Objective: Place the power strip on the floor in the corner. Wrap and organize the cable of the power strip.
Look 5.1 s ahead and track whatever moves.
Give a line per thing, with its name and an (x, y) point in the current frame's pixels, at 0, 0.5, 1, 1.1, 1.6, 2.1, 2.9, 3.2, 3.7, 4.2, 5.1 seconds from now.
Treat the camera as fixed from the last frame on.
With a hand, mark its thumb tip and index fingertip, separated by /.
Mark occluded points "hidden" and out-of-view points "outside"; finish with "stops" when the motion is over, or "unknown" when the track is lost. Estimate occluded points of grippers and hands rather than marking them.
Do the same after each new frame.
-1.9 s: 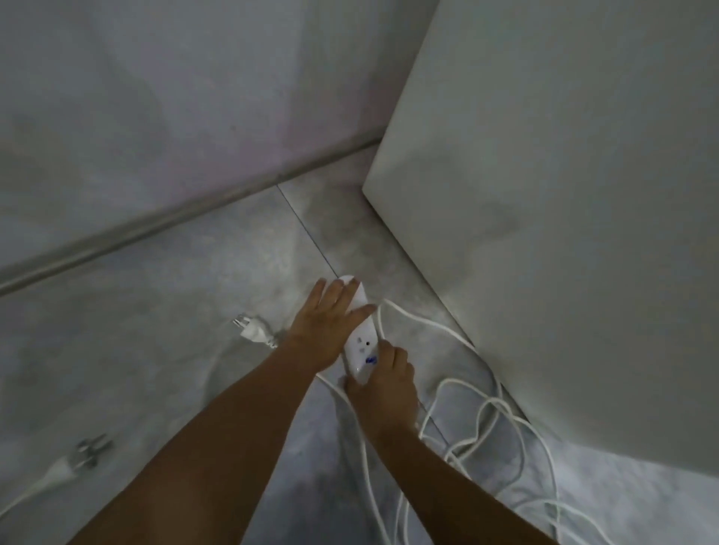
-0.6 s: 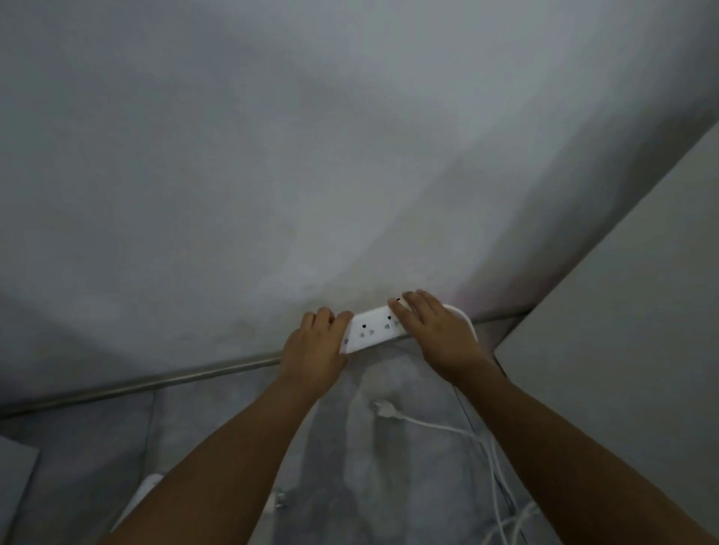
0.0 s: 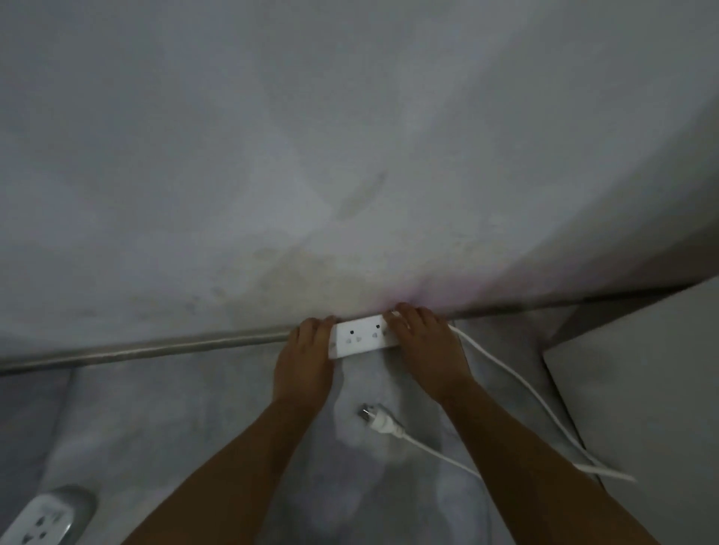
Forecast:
white three-socket power strip: (363, 335) (357, 332) (361, 392) stops
long white power cable with plug: (539, 410) (542, 399) (545, 468) (545, 468) (482, 467) outside hidden hidden hidden hidden hidden
left hand: (329, 357)/(333, 320) (316, 374)/(323, 336) (322, 395)/(331, 353) (316, 405)/(325, 367) (406, 476)/(397, 444) outside unknown
right hand: (416, 347)/(397, 322) (407, 379)/(402, 346) (435, 440)/(426, 411) (441, 443)/(432, 414) (413, 333)/(421, 343) unknown

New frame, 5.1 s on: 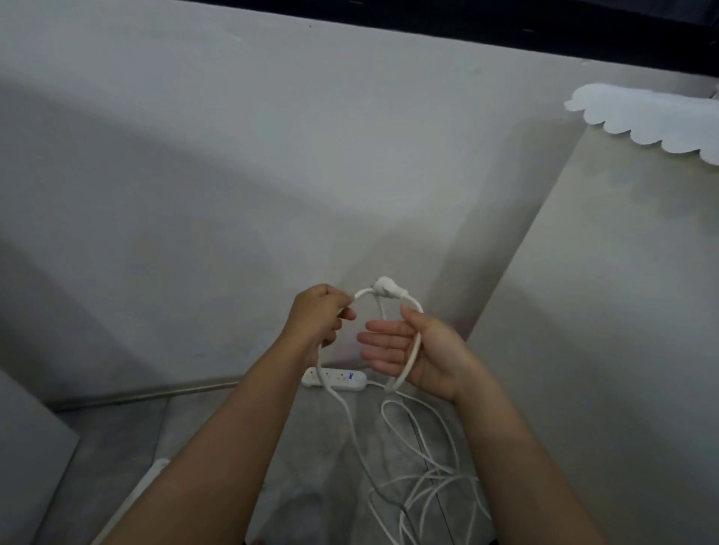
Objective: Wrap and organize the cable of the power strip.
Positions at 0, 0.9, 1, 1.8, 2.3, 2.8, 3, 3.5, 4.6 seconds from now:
long white power cable with plug: (391, 405) (412, 414) (417, 420) (450, 375) (446, 371) (435, 379) (434, 377) (462, 336) (439, 393)
left hand: (350, 296)/(351, 302) (425, 334)/(423, 360) (450, 360)/(440, 387) (375, 300)/(362, 325) (401, 297)/(406, 337) (394, 330)/(396, 337) (421, 345)/(418, 343) (393, 416)/(389, 415) (406, 350)/(409, 367)
right hand: (397, 308)/(366, 334) (457, 284)/(455, 307) (465, 287)/(474, 321) (484, 288)/(521, 334) (442, 293)/(432, 280) (424, 312)/(406, 315) (435, 299)/(432, 317) (516, 268)/(529, 306) (431, 367)/(432, 392)

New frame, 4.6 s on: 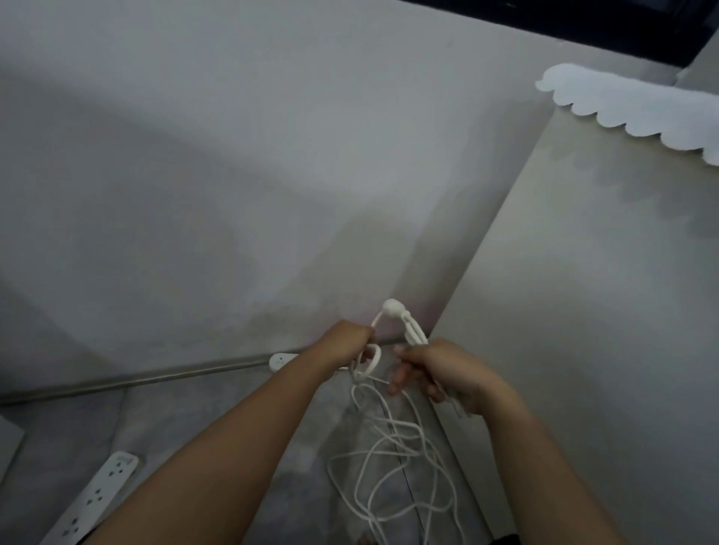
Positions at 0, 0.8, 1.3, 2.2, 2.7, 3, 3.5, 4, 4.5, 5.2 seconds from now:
long white power cable with plug: (404, 376) (409, 368) (423, 356) (433, 325) (416, 349) (433, 333) (460, 318) (428, 343) (433, 328) (439, 331)
left hand: (373, 334)/(376, 351) (386, 340)/(408, 321) (389, 387)/(355, 401) (398, 332)/(380, 345) (395, 387)/(386, 382) (387, 369)/(365, 401) (378, 335)/(340, 345) (393, 326)/(369, 340) (384, 343)/(378, 352) (395, 339)/(386, 342)
right hand: (396, 351)/(397, 375) (401, 305)/(389, 315) (476, 312)/(487, 309) (456, 274)/(435, 281) (432, 282)/(430, 305) (477, 271)/(481, 288) (467, 301)/(488, 353) (399, 347)/(391, 355) (443, 275)/(416, 273) (444, 286)/(430, 289)

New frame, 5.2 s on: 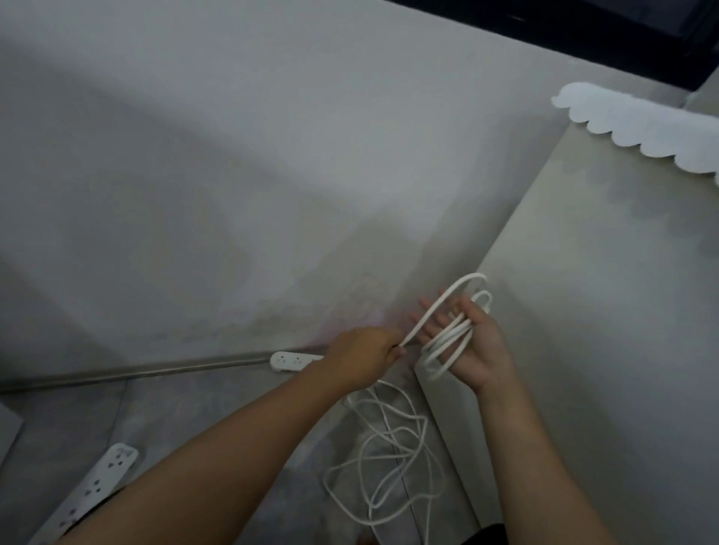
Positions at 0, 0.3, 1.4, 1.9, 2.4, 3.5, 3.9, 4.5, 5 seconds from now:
long white power cable with plug: (448, 337) (459, 339) (524, 300) (486, 352) (466, 355) (414, 327) (406, 317) (364, 319) (433, 275)
left hand: (404, 343)/(394, 345) (408, 351)/(402, 343) (389, 369)/(372, 381) (422, 319)/(424, 338) (422, 327)/(418, 349) (380, 265)/(415, 317) (395, 272)/(388, 313) (356, 274)/(343, 293) (388, 328)/(415, 397)
right hand: (455, 293)/(441, 296) (478, 286)/(469, 295) (581, 282)/(597, 330) (447, 362)/(459, 385) (449, 317)/(435, 326) (428, 298)/(448, 326) (420, 317)/(440, 324) (370, 298)/(383, 320) (485, 248)/(480, 273)

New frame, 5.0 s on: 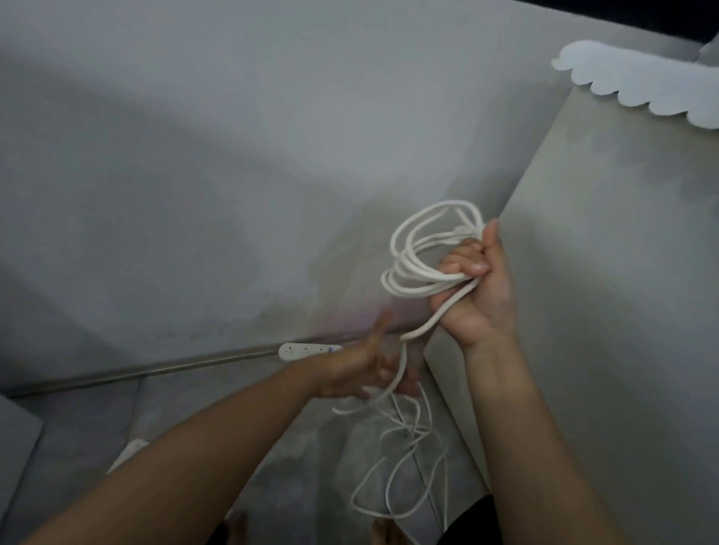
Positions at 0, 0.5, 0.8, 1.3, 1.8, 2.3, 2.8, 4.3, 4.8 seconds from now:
long white power cable with plug: (433, 256) (507, 261) (445, 312) (505, 269) (572, 262) (468, 322) (424, 342) (482, 304) (413, 337)
left hand: (390, 313)/(422, 381) (383, 313)/(346, 326) (370, 325)/(339, 333) (340, 294)/(339, 286) (289, 337)/(286, 341) (351, 288)/(343, 313) (423, 292)/(414, 312) (333, 295)/(327, 302) (362, 305)/(358, 306)
right hand: (485, 225)/(481, 251) (570, 227)/(569, 273) (456, 282)/(488, 319) (571, 235)/(575, 274) (634, 232)/(626, 270) (456, 296)/(484, 324) (427, 276)/(410, 305) (522, 298)/(541, 321) (400, 353)/(405, 357)

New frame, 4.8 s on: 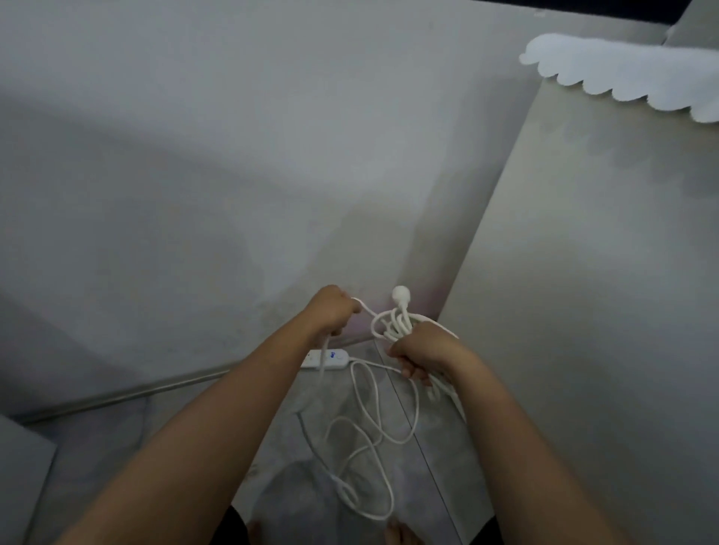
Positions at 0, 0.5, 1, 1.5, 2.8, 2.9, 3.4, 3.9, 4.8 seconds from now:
long white power cable with plug: (407, 335) (418, 334) (428, 315) (440, 281) (397, 323) (397, 325) (374, 340) (380, 300) (405, 320)
left hand: (355, 307)/(351, 309) (390, 304)/(400, 310) (408, 304)/(397, 344) (398, 375)/(377, 378) (372, 307)/(378, 307) (371, 305)/(380, 305) (334, 305)/(344, 294) (343, 328)/(350, 324) (363, 309)/(369, 305)
right hand: (394, 351)/(399, 355) (399, 318)/(399, 326) (440, 280)/(430, 275) (471, 258)/(480, 275) (398, 342)/(406, 340) (393, 344)/(401, 342) (361, 334)/(357, 332) (397, 271)/(396, 286) (408, 298)/(417, 318)

